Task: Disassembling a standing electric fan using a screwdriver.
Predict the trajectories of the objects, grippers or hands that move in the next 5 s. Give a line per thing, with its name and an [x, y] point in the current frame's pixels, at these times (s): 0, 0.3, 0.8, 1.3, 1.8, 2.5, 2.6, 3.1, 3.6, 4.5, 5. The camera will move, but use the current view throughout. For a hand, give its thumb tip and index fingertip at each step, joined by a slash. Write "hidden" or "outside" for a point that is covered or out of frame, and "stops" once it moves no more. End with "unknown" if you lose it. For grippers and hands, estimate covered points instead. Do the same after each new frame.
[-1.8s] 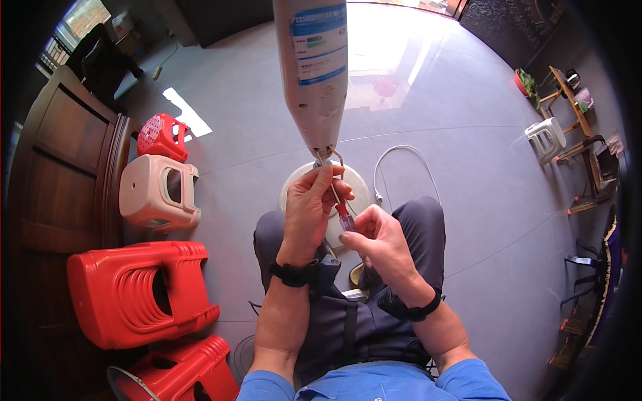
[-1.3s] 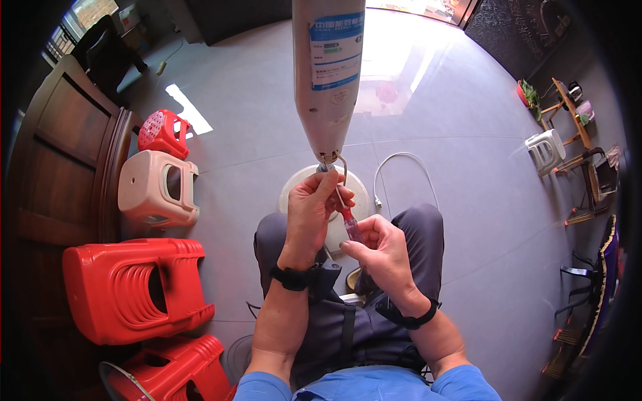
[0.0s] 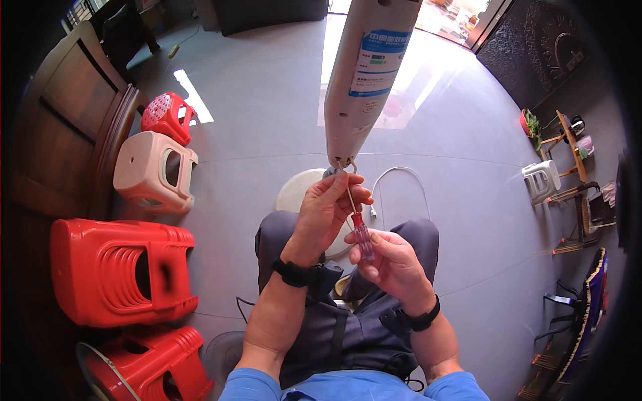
screwdriver with red and clear handle: [357, 219] [357, 214] [354, 215] [357, 215] [353, 217] [360, 217] [357, 218] [352, 219] [349, 220] [343, 224] [374, 222]
left hand: [344, 174]/[359, 181] [342, 171]/[354, 175] [345, 173]/[356, 176] [343, 169]/[353, 176] [342, 168]/[354, 174] [345, 168]/[356, 174] [342, 168]/[353, 173] [332, 169]/[346, 173] [327, 169]/[342, 171] [327, 175]/[337, 182] [358, 124]/[315, 79]
right hand: [368, 233]/[352, 236] [365, 229]/[350, 229] [368, 228]/[351, 229] [368, 226]/[355, 229] [371, 227]/[359, 235] [372, 230]/[356, 234] [370, 230]/[355, 233] [367, 233]/[346, 233] [364, 240]/[343, 239] [351, 251]/[345, 243] [378, 244]/[373, 241]

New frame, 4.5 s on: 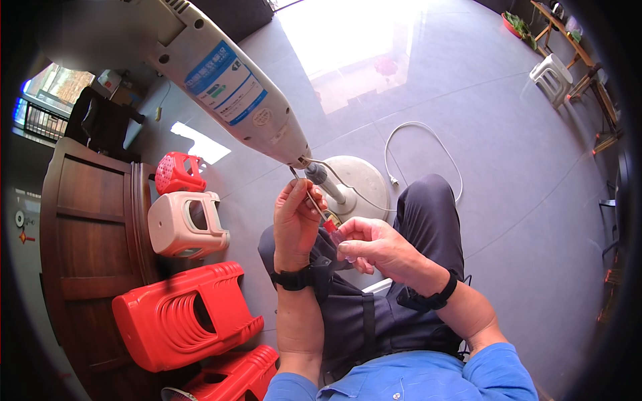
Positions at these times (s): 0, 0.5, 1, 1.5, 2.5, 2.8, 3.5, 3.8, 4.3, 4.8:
screwdriver with red and clear handle: [327, 223] [362, 208] [355, 160] [312, 172] [311, 167] [303, 172] [312, 158] [326, 150] [323, 149] [330, 152]
left hand: [295, 183]/[308, 185] [276, 134]/[232, 111] [249, 81]/[215, 79] [236, 74]/[214, 76] [248, 73]/[222, 74] [248, 73]/[222, 75] [244, 74]/[220, 76] [244, 76]/[220, 77] [246, 74]/[221, 77] [257, 80]/[233, 80]
right hand: [341, 247]/[338, 239] [372, 229]/[370, 226] [368, 175]/[372, 168] [324, 189]/[327, 173] [319, 182]/[325, 169] [308, 184]/[321, 173] [322, 164]/[331, 159] [335, 158]/[338, 149] [332, 159]/[334, 149] [345, 154]/[350, 150]

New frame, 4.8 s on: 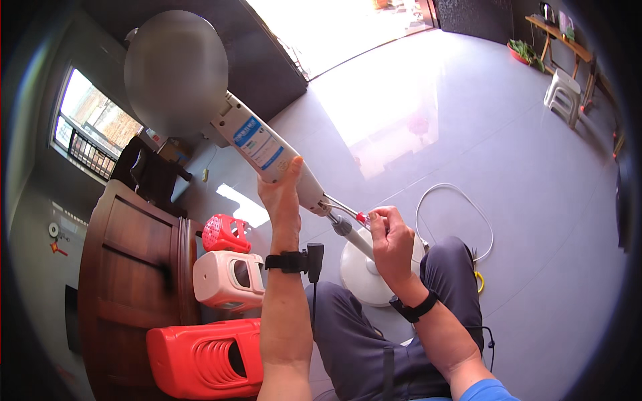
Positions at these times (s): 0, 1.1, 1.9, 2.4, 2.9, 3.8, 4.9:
screwdriver with red and clear handle: [359, 217] [362, 221] [356, 218] [354, 204] [325, 188] [308, 200] [352, 204]
left hand: [297, 159]/[278, 157] [307, 177]/[286, 165] [313, 185]/[278, 170] [315, 186]/[291, 172] [310, 184]/[298, 172] [376, 167]/[352, 147] [314, 186]/[278, 168]
right hand: [371, 217]/[375, 214] [370, 238]/[377, 219] [362, 235]/[369, 219] [362, 205]/[347, 209] [345, 212]/[346, 191] [321, 216]/[315, 213] [356, 213]/[369, 213]

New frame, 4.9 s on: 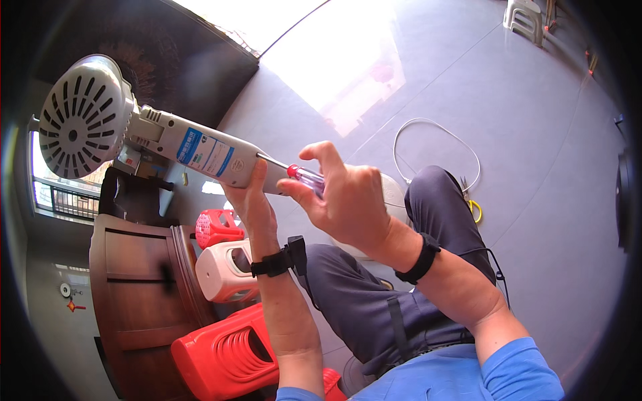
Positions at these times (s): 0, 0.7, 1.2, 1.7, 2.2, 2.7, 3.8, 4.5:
left hand: [262, 162]/[228, 156] [260, 165]/[234, 158] [263, 163]/[230, 156] [265, 162]/[227, 157] [266, 164]/[228, 158] [266, 162]/[230, 157] [269, 158]/[244, 159] [273, 156]/[241, 159]
right hand: [299, 180]/[314, 176] [306, 173]/[315, 176] [290, 181]/[307, 173] [298, 192]/[310, 182] [309, 197]/[312, 181] [300, 196]/[309, 187] [314, 188]/[316, 176] [314, 187]/[314, 173]

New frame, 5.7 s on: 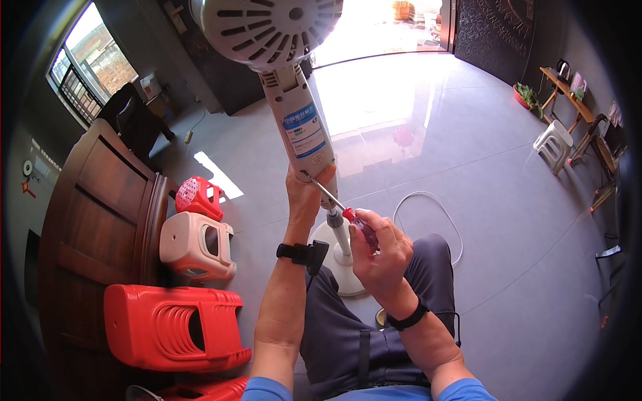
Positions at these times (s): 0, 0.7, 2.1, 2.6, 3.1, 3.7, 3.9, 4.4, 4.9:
left hand: [332, 168]/[316, 154] [334, 168]/[315, 154] [314, 185]/[331, 193] [316, 182]/[332, 186] [317, 179]/[334, 180] [315, 179]/[331, 175] stops
right hand: [352, 227]/[359, 212] [352, 210]/[336, 206] [358, 214]/[328, 217] [339, 228]/[342, 202] [345, 220]/[342, 210] [335, 228]/[346, 212] [344, 224]/[350, 215] [360, 228]/[360, 205] [348, 230]/[359, 213]

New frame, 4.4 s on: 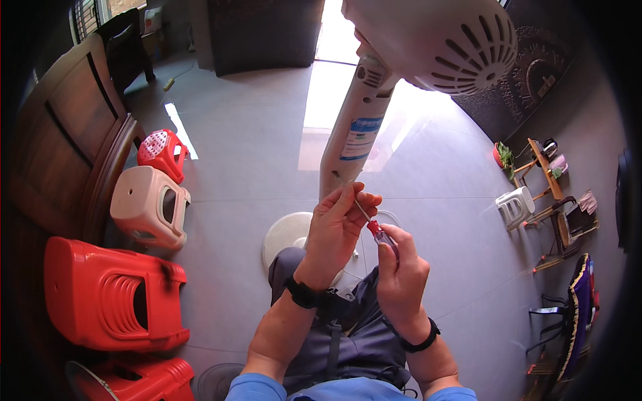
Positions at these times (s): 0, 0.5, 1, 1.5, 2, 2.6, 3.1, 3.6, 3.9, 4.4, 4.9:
screwdriver with red and clear handle: [372, 226] [367, 232] [361, 233] [364, 232] [360, 232] [405, 221] [425, 183] [433, 172] [428, 169] [420, 166] [430, 155]
left hand: [344, 186]/[360, 185] [342, 188]/[357, 188] [334, 192]/[346, 195] [335, 190]/[350, 189] [327, 186]/[339, 190] [315, 174]/[316, 185] [339, 122]/[310, 85] [353, 106]/[332, 77] [357, 109]/[340, 85] [367, 112]/[345, 89] [365, 111]/[342, 90]
right hand: [379, 247]/[384, 226] [369, 247]/[382, 233] [363, 253]/[375, 236] [363, 249]/[384, 233] [357, 250]/[370, 237] [399, 235]/[420, 224] [412, 201]/[443, 191] [425, 196]/[442, 199] [420, 194]/[439, 202] [410, 190]/[431, 196] [427, 196]/[439, 203]

